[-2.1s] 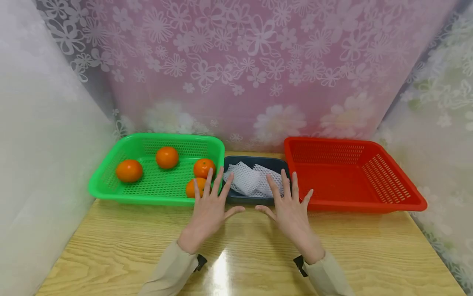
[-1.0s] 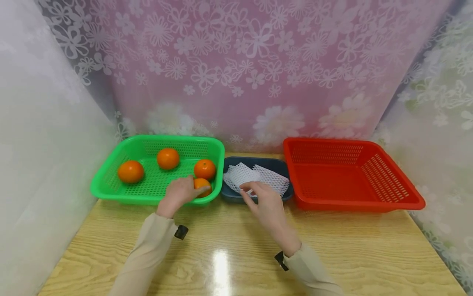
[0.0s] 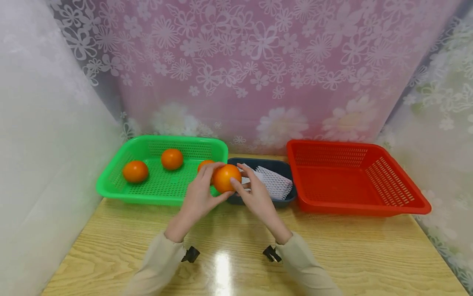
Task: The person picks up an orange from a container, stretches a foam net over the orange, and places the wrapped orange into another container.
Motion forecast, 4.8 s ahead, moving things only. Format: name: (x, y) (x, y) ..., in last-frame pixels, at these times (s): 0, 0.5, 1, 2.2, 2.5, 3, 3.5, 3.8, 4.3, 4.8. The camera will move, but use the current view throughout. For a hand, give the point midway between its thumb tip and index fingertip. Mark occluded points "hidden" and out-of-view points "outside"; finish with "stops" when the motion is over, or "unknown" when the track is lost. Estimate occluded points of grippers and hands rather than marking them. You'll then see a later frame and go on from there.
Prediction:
orange: (227, 178) (238, 188) (249, 205) (252, 226) stops
white foam net: (247, 178) (247, 178) (247, 178) (247, 178) (247, 178) (247, 178) (245, 176) (245, 165) (250, 169) (243, 183)
left hand: (234, 179) (245, 188) (255, 199) (260, 223) (260, 222) (261, 224) (260, 223) (260, 219) (249, 196) (237, 188)
right hand: (238, 172) (243, 181) (254, 203) (261, 226) (262, 217) (266, 175) (263, 174) (266, 170) (265, 180) (253, 198)

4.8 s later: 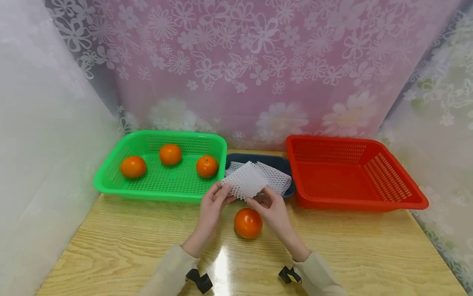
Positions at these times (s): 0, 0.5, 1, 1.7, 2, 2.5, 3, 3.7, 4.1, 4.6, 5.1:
orange: (248, 223) (248, 223) (248, 223) (248, 223) (248, 223) (249, 221) (245, 223) (248, 223) (250, 218) (250, 214) (247, 207)
white foam net: (245, 181) (239, 203) (243, 211) (250, 208) (249, 215) (250, 221) (245, 225) (249, 223) (253, 220) (254, 216) (247, 212)
left hand: (236, 184) (239, 190) (248, 196) (245, 193) (242, 200) (243, 208) (240, 209) (245, 204) (251, 200) (254, 197) (248, 193)
right hand: (253, 194) (255, 190) (251, 199) (268, 196) (269, 204) (270, 207) (263, 213) (262, 211) (264, 204) (269, 200) (265, 195)

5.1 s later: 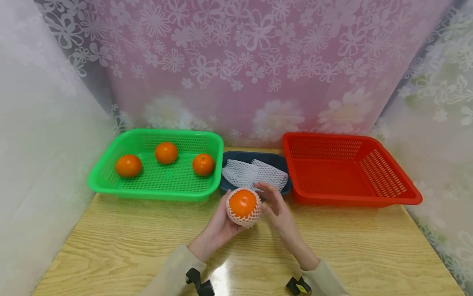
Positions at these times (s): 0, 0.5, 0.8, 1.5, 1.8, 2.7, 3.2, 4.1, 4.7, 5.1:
orange: (243, 206) (246, 208) (247, 210) (283, 178) (309, 162) (309, 178) (310, 179) (314, 183) stops
orange: (203, 164) (203, 164) (203, 164) (203, 164) (203, 164) (203, 164) (203, 164) (205, 166) (207, 155) (239, 172)
white foam net: (244, 210) (246, 212) (247, 213) (283, 183) (309, 165) (309, 178) (310, 178) (315, 182) stops
left hand: (245, 191) (248, 192) (248, 191) (241, 184) (237, 184) (234, 181) (211, 162) (213, 164) (214, 153) (244, 170)
right hand: (261, 192) (248, 205) (248, 206) (282, 177) (310, 161) (311, 177) (310, 170) (316, 160) (288, 170) (259, 172)

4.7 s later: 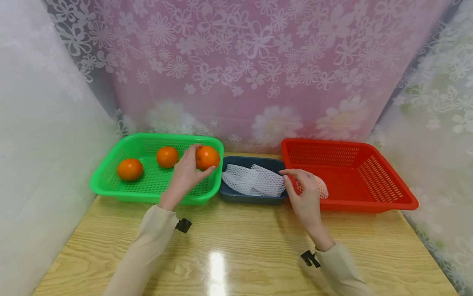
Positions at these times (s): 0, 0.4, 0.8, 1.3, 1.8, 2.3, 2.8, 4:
orange: (208, 159) (238, 175) (249, 187) (251, 202) (247, 218) (247, 223) stops
white foam net: (239, 178) (239, 178) (239, 178) (239, 178) (239, 178) (239, 178) (239, 178) (241, 161)
left hand: (214, 157) (244, 174) (257, 189) (258, 197) (255, 214) (256, 216) (257, 218) (249, 197)
right hand: (286, 175) (258, 176) (261, 176) (255, 199) (256, 215) (259, 212) (256, 169) (268, 160)

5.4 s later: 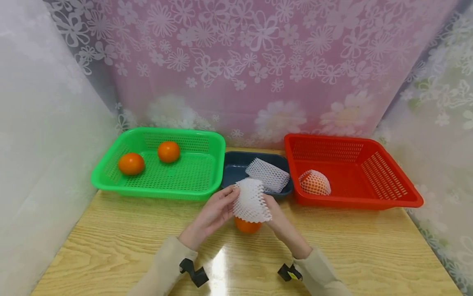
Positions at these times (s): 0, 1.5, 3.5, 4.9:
orange: (248, 223) (248, 223) (247, 205) (249, 204)
white foam net: (251, 201) (247, 216) (252, 205) (248, 206)
left hand: (245, 189) (243, 202) (248, 191) (249, 189)
right hand: (252, 198) (268, 207) (268, 191) (250, 202)

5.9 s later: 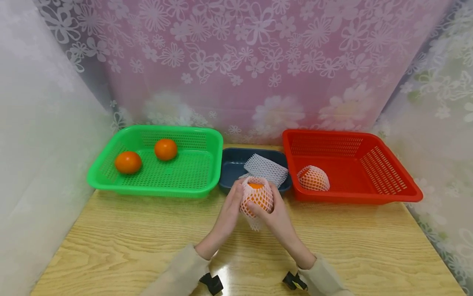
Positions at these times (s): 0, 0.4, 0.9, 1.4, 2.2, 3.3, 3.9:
orange: (256, 197) (256, 193) (325, 159) (340, 171) (336, 173) (338, 176) (337, 170)
orange: (128, 163) (128, 163) (128, 163) (128, 163) (128, 163) (130, 163) (136, 153)
white foam net: (256, 200) (256, 194) (324, 159) (340, 174) (336, 174) (337, 177) (337, 169)
left hand: (252, 181) (247, 174) (243, 185) (235, 182) (179, 155) (139, 160) (145, 151)
right hand: (257, 192) (261, 190) (328, 154) (345, 170) (338, 173) (339, 167) (324, 158)

